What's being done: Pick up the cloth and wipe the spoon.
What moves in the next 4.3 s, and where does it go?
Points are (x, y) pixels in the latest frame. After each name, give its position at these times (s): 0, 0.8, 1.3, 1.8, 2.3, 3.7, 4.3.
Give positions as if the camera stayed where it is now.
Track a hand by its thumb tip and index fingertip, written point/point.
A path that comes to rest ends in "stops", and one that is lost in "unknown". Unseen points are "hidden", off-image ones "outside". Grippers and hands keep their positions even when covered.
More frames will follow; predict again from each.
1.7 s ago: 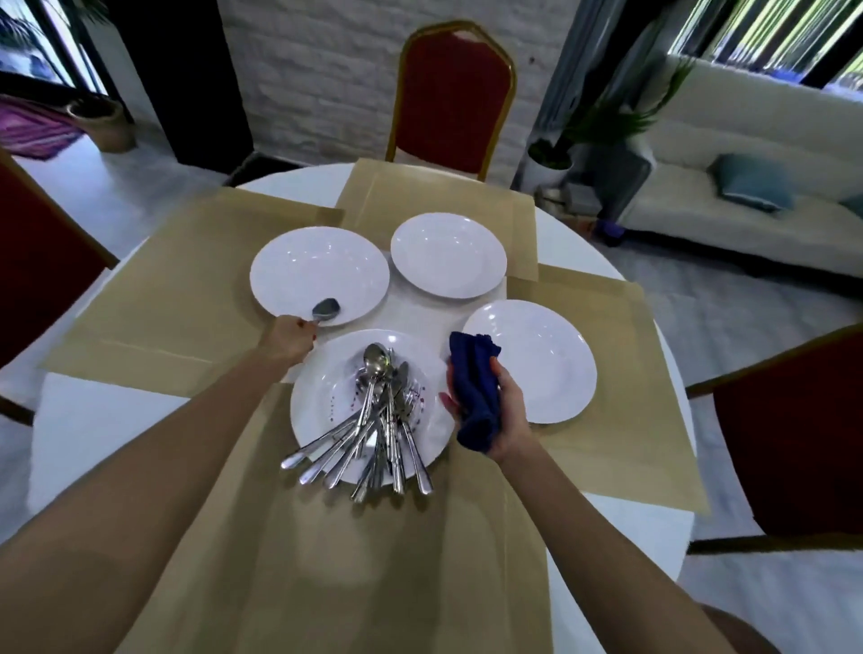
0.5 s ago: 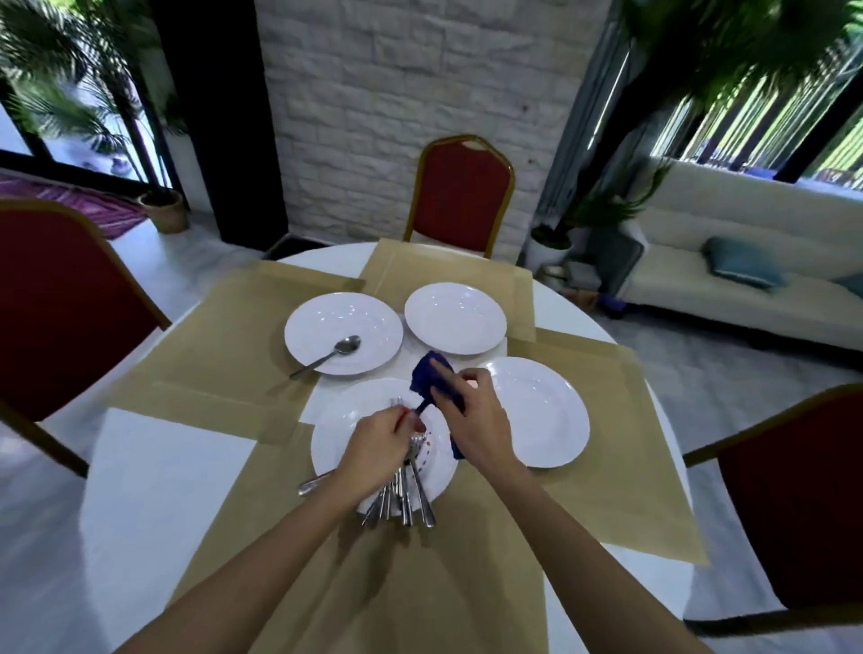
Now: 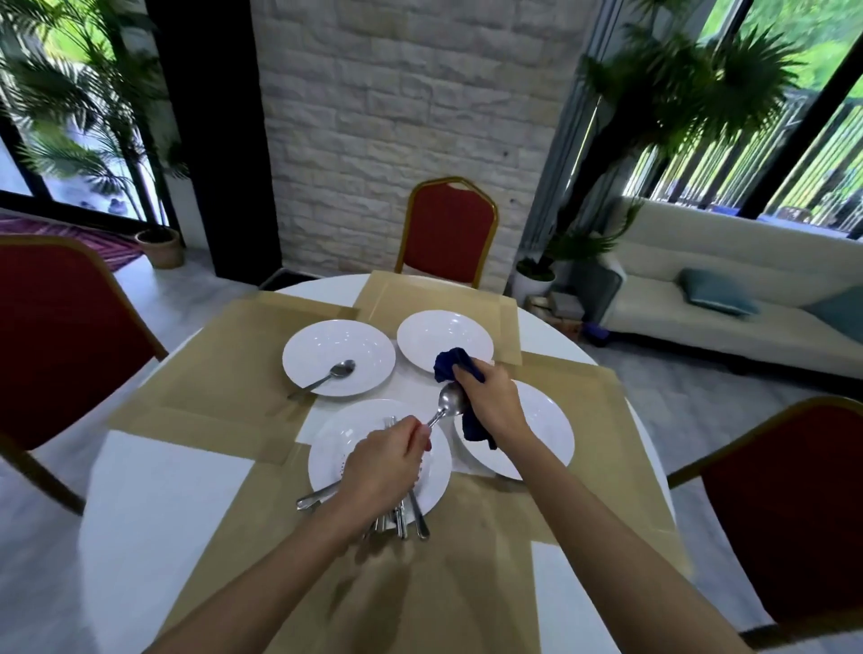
dark blue cloth: (464, 384) (444, 380) (480, 397) (459, 422) (483, 371) (442, 352) (444, 431)
silver spoon: (434, 418) (419, 412) (415, 363) (390, 366) (456, 406) (407, 377) (327, 363)
left hand: (427, 424)/(422, 448) (416, 413)/(420, 439) (413, 395)/(435, 403) (398, 375)/(413, 379) (437, 423)/(448, 440) (394, 375)/(414, 409) (341, 370)/(336, 384)
right hand: (458, 361)/(451, 373) (446, 386)/(439, 364) (468, 376)/(483, 362) (447, 388)/(451, 380) (468, 365)/(473, 349) (432, 349)/(440, 330) (446, 395)/(417, 405)

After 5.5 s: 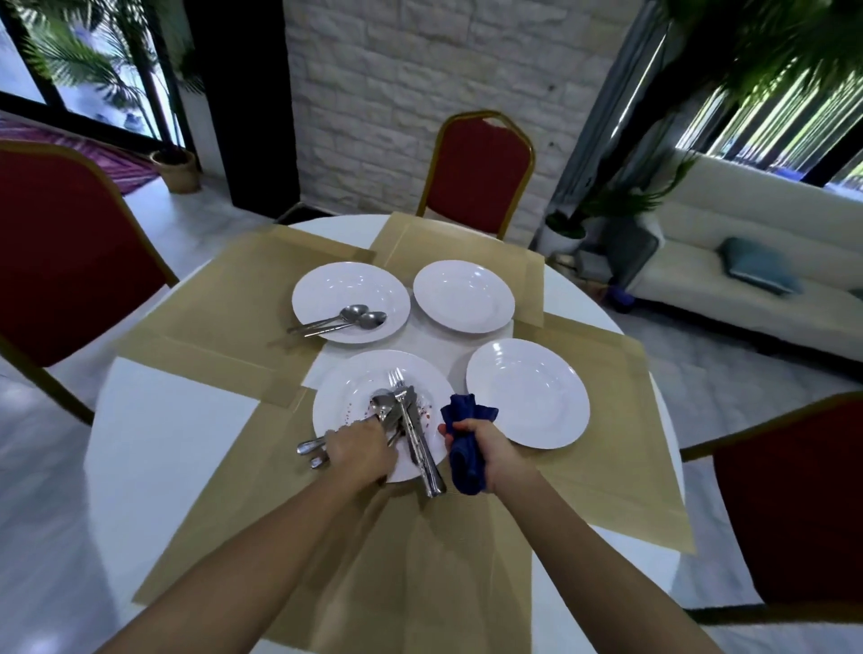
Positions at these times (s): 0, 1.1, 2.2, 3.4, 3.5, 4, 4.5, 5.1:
dark blue cloth: (465, 441) (438, 394) (487, 338) (459, 378) (453, 391) (472, 332) (497, 360) (452, 400)
silver spoon: (369, 419) (368, 390) (442, 352) (390, 328) (385, 322) (439, 360) (444, 358) (349, 323)
left hand: (390, 443)/(372, 430) (362, 398)/(375, 410) (443, 367)/(430, 360) (418, 339)/(429, 327) (405, 339)/(426, 333) (429, 367)/(439, 391) (425, 373)/(429, 359) (358, 325)/(368, 342)
right hand: (451, 428)/(445, 428) (441, 367)/(434, 349) (488, 296)/(493, 292) (454, 351)/(469, 346) (439, 361)/(453, 356) (458, 331)/(466, 312) (485, 328)/(506, 320) (454, 348)/(437, 368)

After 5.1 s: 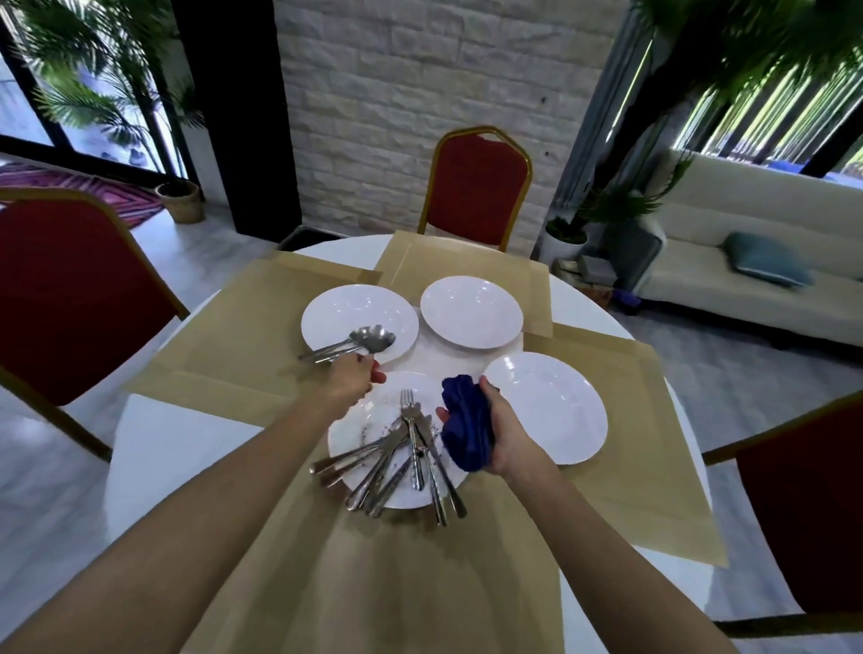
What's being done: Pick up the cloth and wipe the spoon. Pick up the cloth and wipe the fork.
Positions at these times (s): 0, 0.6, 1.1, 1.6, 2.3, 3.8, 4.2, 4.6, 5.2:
dark blue cloth: (467, 422) (471, 433) (479, 451) (456, 403) (491, 372) (509, 384) (489, 394) (493, 401) (457, 413)
silver fork: (413, 437) (413, 437) (409, 436) (442, 401) (453, 407) (460, 400) (452, 399) (430, 402) (390, 377)
left hand: (368, 351)/(379, 368) (331, 362)/(325, 356) (413, 452)/(400, 433) (427, 406)/(432, 421) (444, 402)/(447, 441) (452, 412)/(452, 416) (436, 400)/(452, 419) (406, 408)/(419, 422) (400, 378)/(414, 375)
right hand: (465, 370)/(449, 390) (459, 426)/(447, 422) (463, 425)/(460, 426) (456, 387)/(441, 368) (482, 369)/(481, 336) (495, 362)/(499, 333) (476, 388)/(468, 356) (468, 379)/(480, 355) (449, 386)/(457, 367)

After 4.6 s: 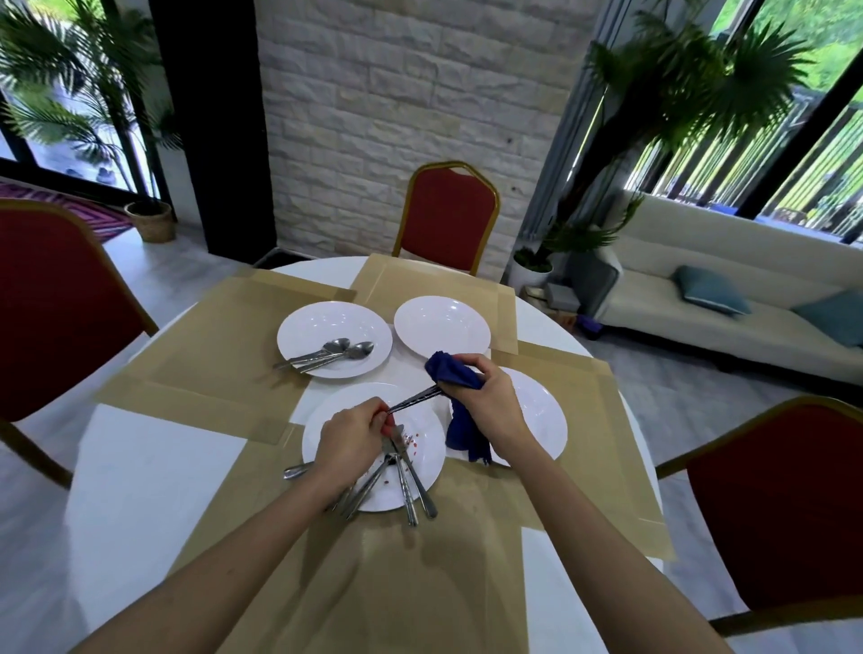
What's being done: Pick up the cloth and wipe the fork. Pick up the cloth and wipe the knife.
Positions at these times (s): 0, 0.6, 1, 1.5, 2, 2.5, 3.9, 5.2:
dark blue cloth: (460, 402) (427, 415) (451, 426) (448, 437) (444, 450) (431, 385) (464, 418) (451, 401)
silver fork: (402, 405) (364, 386) (322, 366) (339, 357) stops
silver table knife: hidden hidden (334, 456) (350, 452) (352, 459) (397, 414) (388, 396) (421, 410)
left hand: (379, 412)/(391, 424) (374, 384)/(387, 381) (337, 359)/(336, 377) (361, 441)/(341, 442) (355, 464)/(344, 466) (394, 415)/(384, 425) (395, 396)/(416, 399) (415, 409)/(417, 434)
right hand: (437, 381)/(448, 360) (420, 390)/(427, 373) (441, 402)/(427, 403) (438, 410)/(425, 416) (458, 412)/(424, 427) (433, 388)/(431, 364) (449, 392)/(458, 389) (439, 393)/(443, 374)

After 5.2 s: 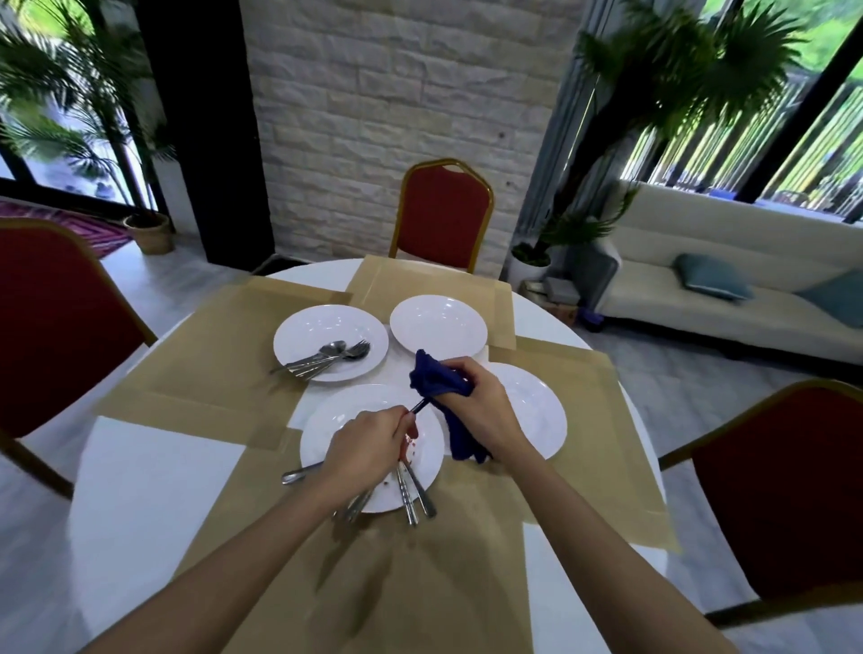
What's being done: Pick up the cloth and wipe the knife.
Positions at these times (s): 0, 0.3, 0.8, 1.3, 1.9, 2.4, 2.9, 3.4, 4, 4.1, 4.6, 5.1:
dark blue cloth: (445, 398) (458, 394) (447, 434) (451, 432) (444, 438) (465, 454) (453, 460) (429, 421) (420, 411) (428, 403) (467, 399) (468, 461)
silver table knife: (415, 409) (407, 398) (343, 385) (327, 371) stops
silver table knife: hidden hidden (403, 458) (403, 458) (403, 458) (387, 452) (381, 454) (395, 430) (409, 418) (411, 420) (419, 436) (410, 415)
left hand: (409, 408)/(412, 433) (391, 409)/(390, 404) (344, 382)/(364, 395) (320, 370)/(318, 378) (385, 423)/(386, 416) (389, 480)/(387, 462) (358, 474)/(362, 472) (384, 438)/(380, 445) (393, 426)/(397, 453) (395, 425)/(402, 450) (419, 438)/(429, 441) (412, 399)/(419, 408)
right hand: (432, 390)/(436, 372) (446, 381)/(458, 370) (444, 395)/(429, 401) (437, 420)/(432, 421) (449, 410)/(428, 413) (467, 427)/(448, 427) (451, 433)/(438, 437) (425, 415)/(419, 390) (425, 420)/(416, 387) (431, 408)/(425, 378) (453, 380)/(454, 377) (462, 430)/(448, 440)

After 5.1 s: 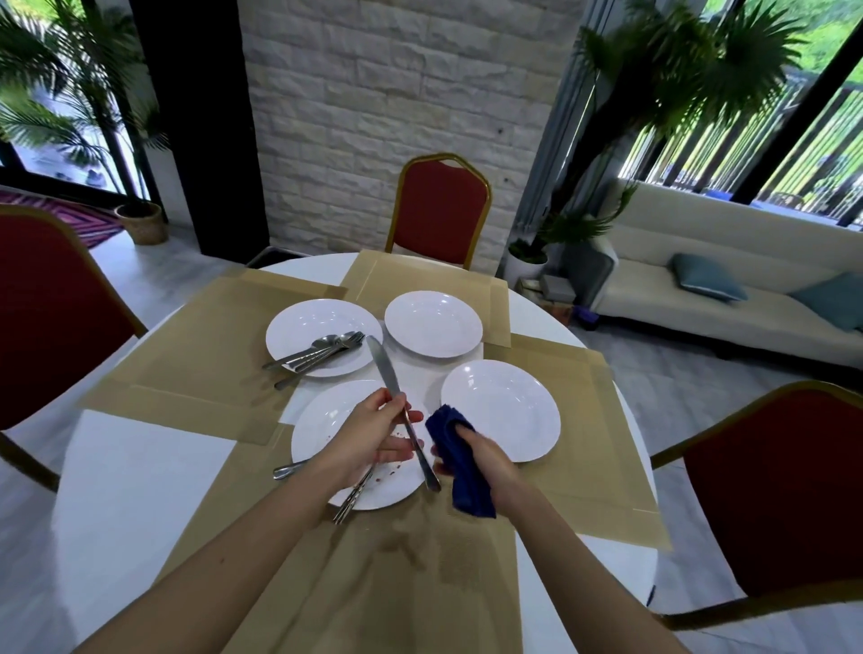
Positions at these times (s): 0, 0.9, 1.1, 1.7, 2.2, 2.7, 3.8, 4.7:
dark blue cloth: (460, 460) (428, 473) (433, 483) (429, 433) (435, 427) (430, 437) (419, 383) (462, 369)
silver table knife: (402, 413) (386, 417) (374, 414) (325, 354) (322, 361) stops
silver table knife: hidden hidden hidden (337, 448) (337, 448) (347, 449) (386, 407) (409, 421)
left hand: (405, 397)/(412, 406) (390, 397)/(392, 395) (369, 392)/(381, 392) (325, 355)/(321, 359) (315, 368)/(332, 358) (325, 491)/(331, 472) (385, 414)/(379, 424) (412, 410)/(426, 417)
right hand: (454, 429)/(441, 438) (401, 448)/(392, 444) (406, 465)/(392, 460) (404, 424)/(407, 425) (413, 407)/(411, 419) (423, 411)/(410, 420) (412, 370)/(403, 357) (444, 350)/(453, 338)

